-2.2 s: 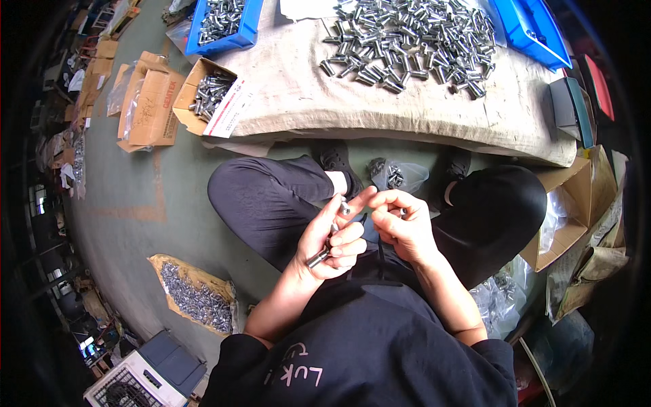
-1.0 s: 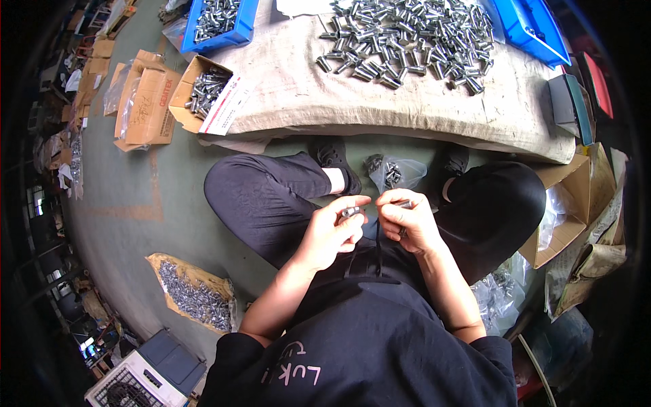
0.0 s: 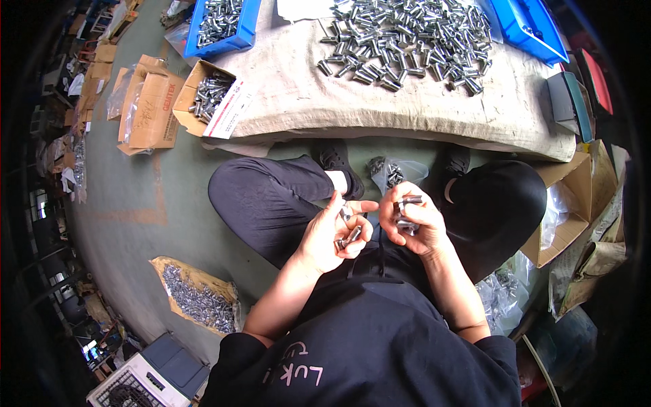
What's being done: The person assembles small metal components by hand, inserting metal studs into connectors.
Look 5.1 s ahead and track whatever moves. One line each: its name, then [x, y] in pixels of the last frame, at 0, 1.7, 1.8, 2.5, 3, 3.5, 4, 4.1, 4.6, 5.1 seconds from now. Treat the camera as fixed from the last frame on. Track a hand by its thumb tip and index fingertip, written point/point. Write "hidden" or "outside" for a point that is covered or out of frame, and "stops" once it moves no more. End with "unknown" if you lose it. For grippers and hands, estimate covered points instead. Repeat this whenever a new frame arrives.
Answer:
handful of metal studs: [349, 234] [392, 228] [392, 228] [343, 239] [365, 228] [354, 232] [340, 220] [339, 221] [335, 225] [336, 226]
left hand: [331, 190]/[373, 206] [333, 197]/[346, 187] [334, 197]/[347, 187] [343, 194]/[361, 191] [361, 198]/[377, 202] [354, 197]/[372, 206] [364, 220]/[364, 209] [364, 221]/[363, 208] [353, 215]/[357, 204] [353, 219]/[359, 200]
right hand: [406, 207]/[395, 199] [390, 215]/[383, 210] [388, 215]/[382, 211] [342, 234]/[337, 221] [388, 202]/[374, 185] [403, 178]/[357, 173] [388, 204]/[380, 197] [381, 209]/[378, 200] [376, 218]/[376, 203] [376, 217]/[377, 199]

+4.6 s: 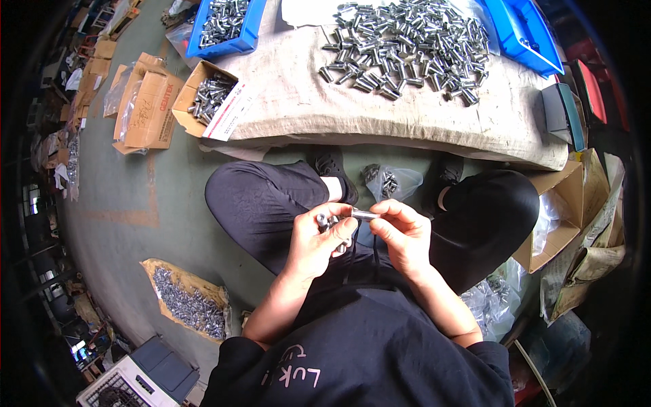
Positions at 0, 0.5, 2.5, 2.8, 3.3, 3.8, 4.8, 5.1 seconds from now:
metal stud: [364, 215] [365, 215] [362, 216] [361, 217] [393, 233] hidden hidden hidden
left hand: [350, 220]/[354, 210] [351, 224]/[356, 205] [353, 224]/[355, 205] [350, 226]/[351, 202] [333, 207]/[346, 196] [332, 208]/[340, 196] [346, 217]/[351, 199] [350, 221]/[354, 201]
right hand: [373, 223]/[373, 209] [373, 222]/[375, 205] [374, 219]/[370, 210] [374, 222]/[370, 207] [396, 219]/[391, 219] [357, 226]/[355, 225] [368, 222]/[365, 206] [374, 216]/[367, 209]

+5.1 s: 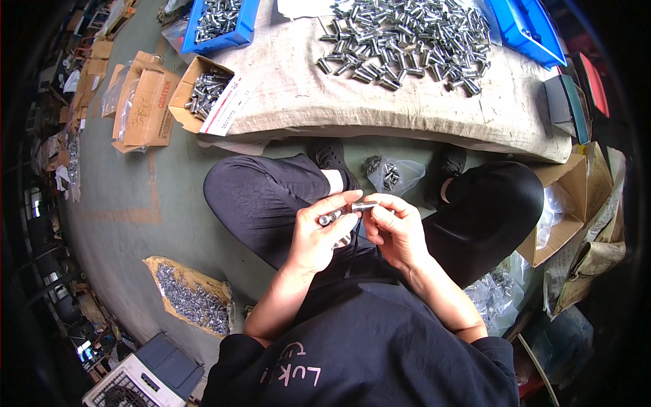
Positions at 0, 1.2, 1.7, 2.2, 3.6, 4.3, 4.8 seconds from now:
handful of metal studs: [333, 224] [341, 227] [338, 222] [335, 220] [335, 222] [339, 222] [348, 229]
left hand: [351, 215]/[355, 194] [349, 204]/[364, 194] [345, 200]/[352, 189] [341, 200]/[348, 192] [352, 212]/[354, 193] [353, 218]/[356, 197] [351, 226]/[359, 195]
right hand: [376, 210]/[368, 202] [369, 205]/[365, 210] [361, 217]/[361, 203] [357, 223]/[354, 210] [372, 213]/[370, 198] [387, 207]/[381, 209] [361, 227]/[358, 211]

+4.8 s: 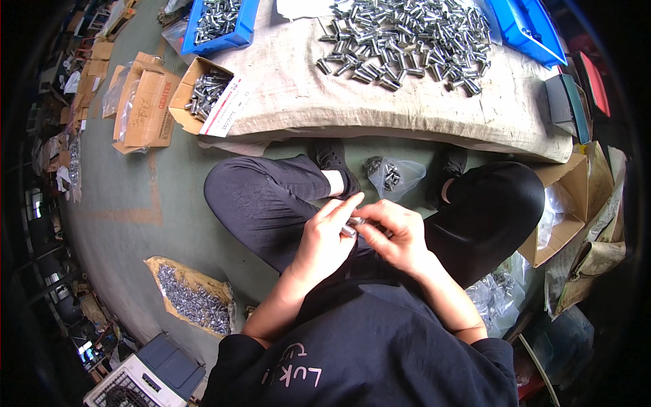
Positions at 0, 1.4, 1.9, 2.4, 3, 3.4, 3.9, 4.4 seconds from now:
handful of metal studs: [348, 230] [339, 221] [340, 222] [353, 224] [337, 247] [338, 248] [341, 248] [342, 231]
small bunch of metal studs: hidden [397, 224] [397, 222] [379, 240] [390, 226] [390, 226] [387, 228] [374, 245]
left hand: [351, 227]/[358, 196] [353, 219]/[351, 195] [348, 216]/[351, 195] [354, 222]/[360, 192] [352, 217]/[354, 203] [354, 220]/[353, 203] [352, 219]/[354, 201] [331, 194]/[340, 183]
right hand: [360, 228]/[357, 212] [375, 219]/[372, 202] [377, 216]/[372, 201] [370, 216]/[361, 219] [367, 224]/[364, 205] [369, 224]/[366, 203] [371, 224]/[367, 204] [369, 230]/[365, 231]

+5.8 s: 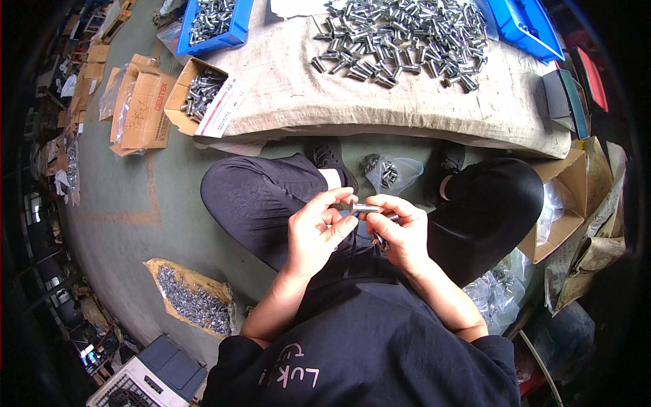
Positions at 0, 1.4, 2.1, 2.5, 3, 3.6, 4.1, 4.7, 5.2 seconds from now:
metal stud: [364, 209] [361, 216] [361, 215] [361, 216] [358, 213] [357, 211] [359, 211] [356, 218] [350, 226]
left hand: [353, 215]/[350, 196] [354, 222]/[355, 206] [350, 220]/[347, 201] [353, 224]/[353, 207] [348, 218]/[347, 199] [343, 214]/[344, 195] [345, 217]/[347, 198] [345, 218]/[350, 199] [337, 220]/[346, 202]
right hand: [370, 217]/[368, 199] [367, 215]/[363, 212] [366, 220]/[360, 210] [366, 218]/[361, 214] [377, 205]/[365, 209] [368, 224]/[364, 206] [369, 224]/[367, 206] [364, 235]/[362, 213] [362, 245]/[364, 227]

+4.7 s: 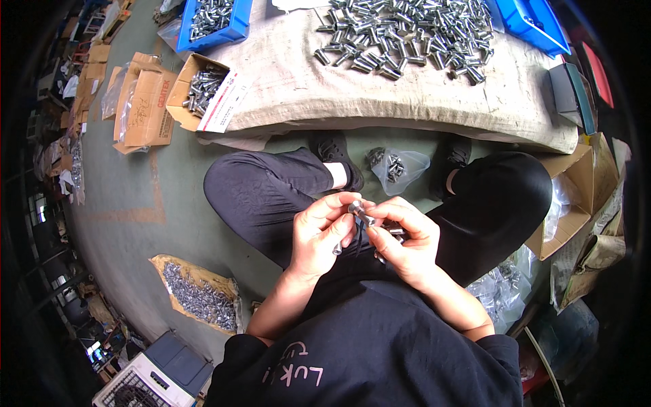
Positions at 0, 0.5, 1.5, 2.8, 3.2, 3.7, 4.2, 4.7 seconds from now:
small bunch of metal studs: [392, 238] [391, 244] [384, 246] stops
left hand: [350, 213]/[355, 194] [342, 215]/[352, 197] [340, 215]/[342, 189] [350, 214]/[348, 197] [345, 211]/[349, 196] [342, 211]/[349, 198] [342, 208]/[347, 197] [351, 209]/[356, 195]
right hand: [369, 230]/[368, 209] [367, 241]/[370, 223] [370, 224]/[367, 198] [367, 225]/[365, 218] [365, 227]/[364, 221] [377, 214]/[362, 225] [376, 212]/[361, 226] [377, 210]/[365, 223]

